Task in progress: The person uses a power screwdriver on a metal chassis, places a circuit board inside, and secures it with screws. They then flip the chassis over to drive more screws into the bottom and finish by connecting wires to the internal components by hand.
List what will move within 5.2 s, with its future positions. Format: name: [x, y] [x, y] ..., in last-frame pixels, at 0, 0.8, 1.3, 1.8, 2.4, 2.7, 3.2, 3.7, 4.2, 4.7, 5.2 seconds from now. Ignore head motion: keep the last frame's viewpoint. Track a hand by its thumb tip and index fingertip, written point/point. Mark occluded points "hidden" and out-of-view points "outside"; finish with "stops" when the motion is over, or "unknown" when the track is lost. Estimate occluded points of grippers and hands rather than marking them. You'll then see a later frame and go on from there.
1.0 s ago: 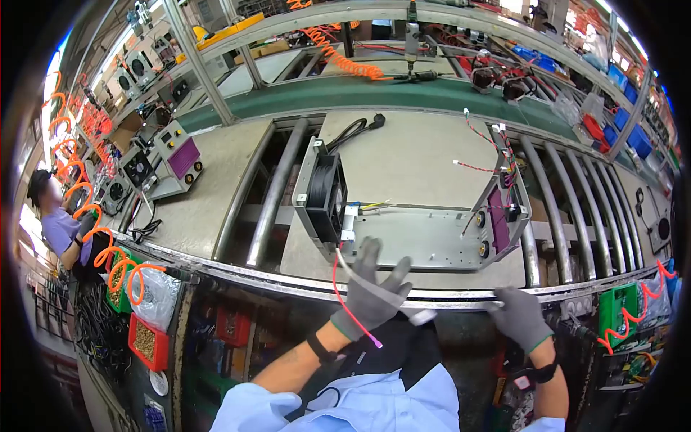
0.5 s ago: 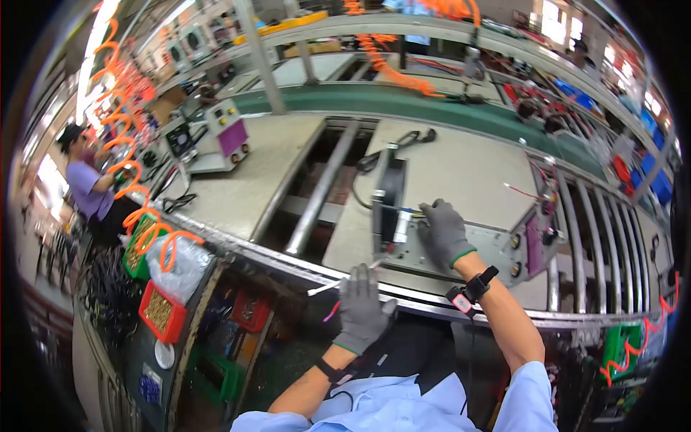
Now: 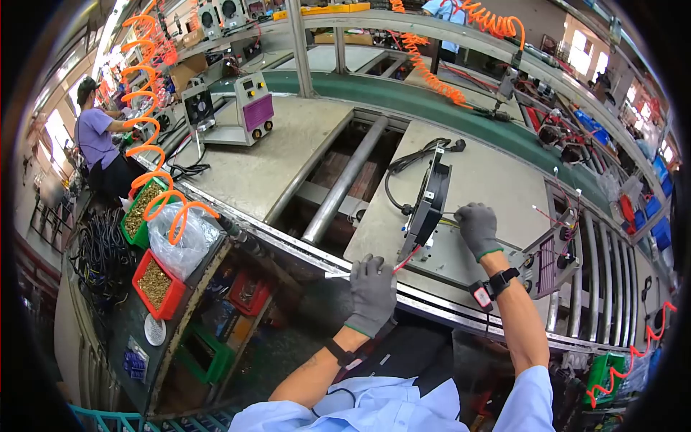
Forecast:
black power cord with blue and yellow wire ends: [446, 220] [457, 220] [442, 216] [459, 216] [468, 216] [459, 215] [455, 214] [447, 208] [448, 206] [446, 213] [442, 215]
left hand: [395, 278]/[389, 266] [405, 211]/[409, 205] [400, 230]/[401, 224] [403, 233]/[400, 227] [403, 233]/[405, 223] [400, 233]/[401, 227] [403, 224]/[404, 220] [407, 221]/[410, 216] [404, 219]/[406, 217] [399, 223]/[403, 219] [401, 216]/[407, 214]
right hand: [460, 217]/[460, 217] [459, 229]/[463, 225] [446, 228]/[443, 225] [477, 220]/[475, 219] [500, 226]/[505, 224] [464, 208]/[458, 220] [462, 218]/[447, 216] [452, 212]/[448, 211] [455, 206]/[449, 205] [455, 222]/[452, 219] [452, 223]/[453, 229]

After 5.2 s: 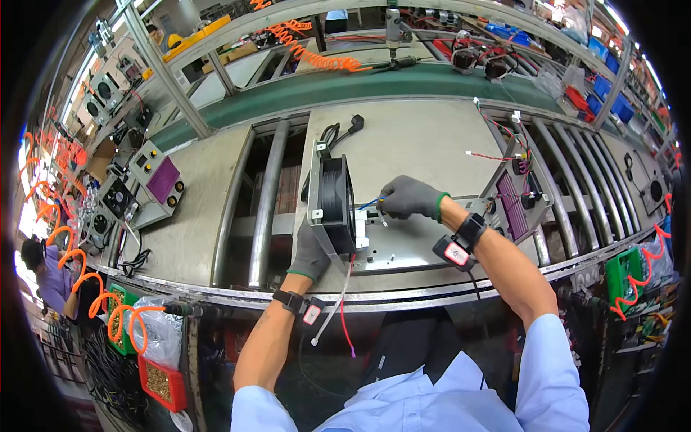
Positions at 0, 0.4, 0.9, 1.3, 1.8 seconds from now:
black power cord with blue and yellow wire ends: [368, 204] [375, 197] [381, 199] stops
right hand: [382, 208]/[387, 212] [402, 160]/[401, 180] [439, 169]/[435, 167] outside [396, 199]/[386, 204]

